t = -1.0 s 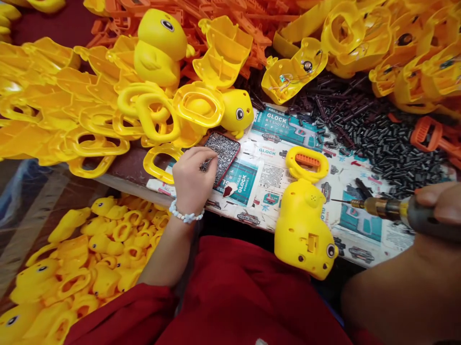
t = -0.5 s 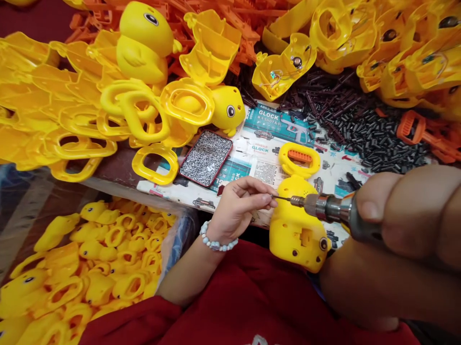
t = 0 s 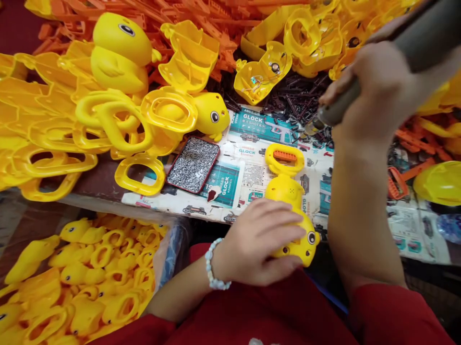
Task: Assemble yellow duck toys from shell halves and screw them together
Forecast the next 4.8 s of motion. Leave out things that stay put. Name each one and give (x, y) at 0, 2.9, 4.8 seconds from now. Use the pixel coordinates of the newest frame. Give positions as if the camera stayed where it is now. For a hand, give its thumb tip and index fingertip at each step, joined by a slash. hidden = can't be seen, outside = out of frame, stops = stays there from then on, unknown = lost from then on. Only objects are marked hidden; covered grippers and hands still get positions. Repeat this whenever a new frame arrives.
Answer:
gray electric screwdriver: (389, 65) (380, 66) (411, 227)
assembled yellow duck toy: (290, 211) (292, 215) (304, 254)
left hand: (304, 261)/(306, 236) (324, 283)/(312, 229) (242, 185)/(244, 188)
right hand: (361, 50)/(364, 51) (339, 76)/(342, 74) unknown

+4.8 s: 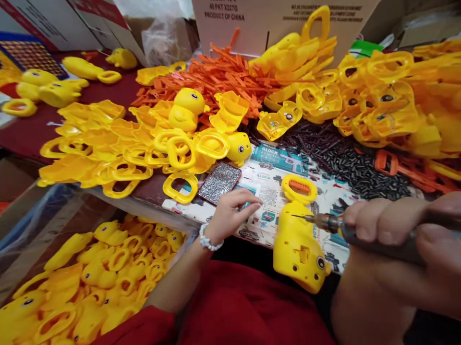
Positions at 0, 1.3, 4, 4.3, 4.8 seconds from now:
gray electric screwdriver: (385, 239) (428, 139) (423, 226) stops
assembled yellow duck toy: (299, 240) (308, 213) hidden hidden hidden
yellow duck shell bottom half: hidden hidden (182, 205) (271, 223) (277, 217)
left hand: (258, 201)/(259, 204) (329, 290)/(328, 272) (198, 199)/(194, 165) (277, 233)/(284, 208) (300, 262)/(300, 230)
right hand: (425, 208)/(433, 204) (360, 151)/(369, 154) (284, 266)/(283, 215) (290, 197)/(284, 189) (302, 139)/(306, 144)

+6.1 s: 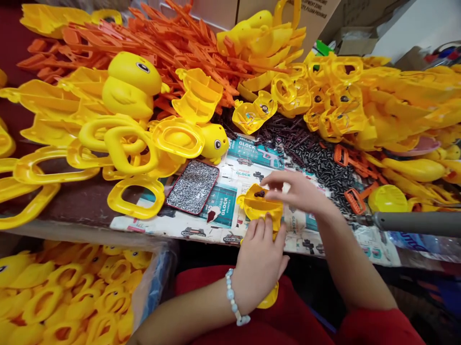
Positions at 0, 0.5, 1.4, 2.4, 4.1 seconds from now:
yellow duck shell bottom half: (262, 215) (262, 213) (261, 213) (260, 209) (300, 230)
small dark plastic link: hidden (299, 167) (274, 197) stops
left hand: (285, 253)/(283, 223) (285, 253)/(283, 222) (287, 252)/(283, 222) (284, 246)/(281, 235) (264, 263)/(235, 274)
right hand: (269, 181)/(268, 181) (305, 177)/(301, 170) (278, 198)/(274, 198) (254, 228)/(260, 225) (337, 245)/(313, 243)

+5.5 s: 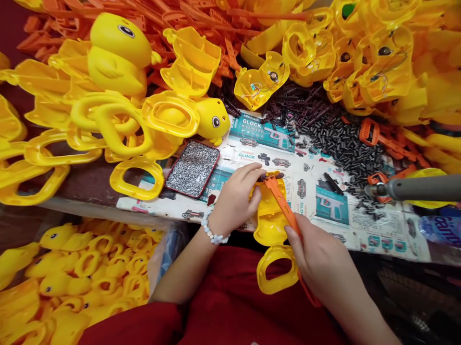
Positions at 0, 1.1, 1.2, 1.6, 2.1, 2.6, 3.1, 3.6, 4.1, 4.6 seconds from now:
yellow duck shell bottom half: (272, 222) (268, 222) (268, 222) (269, 223) (270, 224) (269, 226) (265, 257) (279, 227) (279, 225) (282, 224)
orange plastic lever with handle: (288, 217) (276, 212) (273, 208) (279, 230) (273, 238) (272, 241) (265, 269) (283, 239) (284, 235) (290, 263)
small dark plastic link: (262, 177) (261, 179) (263, 179) (263, 178) (264, 182) (262, 182) (263, 222) (267, 190) (269, 194) (269, 204)
small dark plastic link: (278, 175) (278, 175) (278, 175) (278, 175) (278, 175) (278, 183) (278, 222) (279, 187) (280, 187) (281, 193)
left hand: (255, 187)/(267, 174) (253, 183)/(264, 175) (254, 184)/(264, 175) (268, 185)/(267, 174) (269, 187)/(268, 180) (269, 186)/(265, 185) (268, 219)/(258, 212) (269, 193)/(272, 186) (268, 193)/(270, 185) (263, 207)/(265, 193)
right hand: (293, 228)/(290, 224) (283, 227)/(278, 199) (282, 227)/(276, 200) (289, 241)/(275, 212) (293, 262)/(269, 237) (292, 247)/(269, 249) (284, 284)/(262, 291) (294, 222)/(287, 224) (285, 216)/(280, 216) (279, 210)/(278, 212)

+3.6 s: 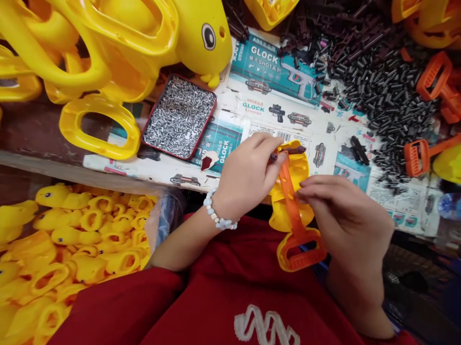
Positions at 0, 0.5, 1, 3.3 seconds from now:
yellow duck shell bottom half: (290, 199) (291, 197) (295, 196) (271, 147)
orange plastic lever with handle: (294, 213) (295, 208) (300, 240) (263, 168)
small dark plastic link: (277, 153) (278, 158) (277, 170) hidden
small dark plastic link: (295, 149) (298, 150) (299, 158) hidden
left hand: (282, 156)/(286, 149) (280, 157)/(282, 147) (271, 174)/(275, 157) (224, 206)/(252, 162)
right hand: (311, 194)/(301, 196) (299, 187)/(293, 186) (292, 179)/(290, 181) (338, 154)/(371, 124)

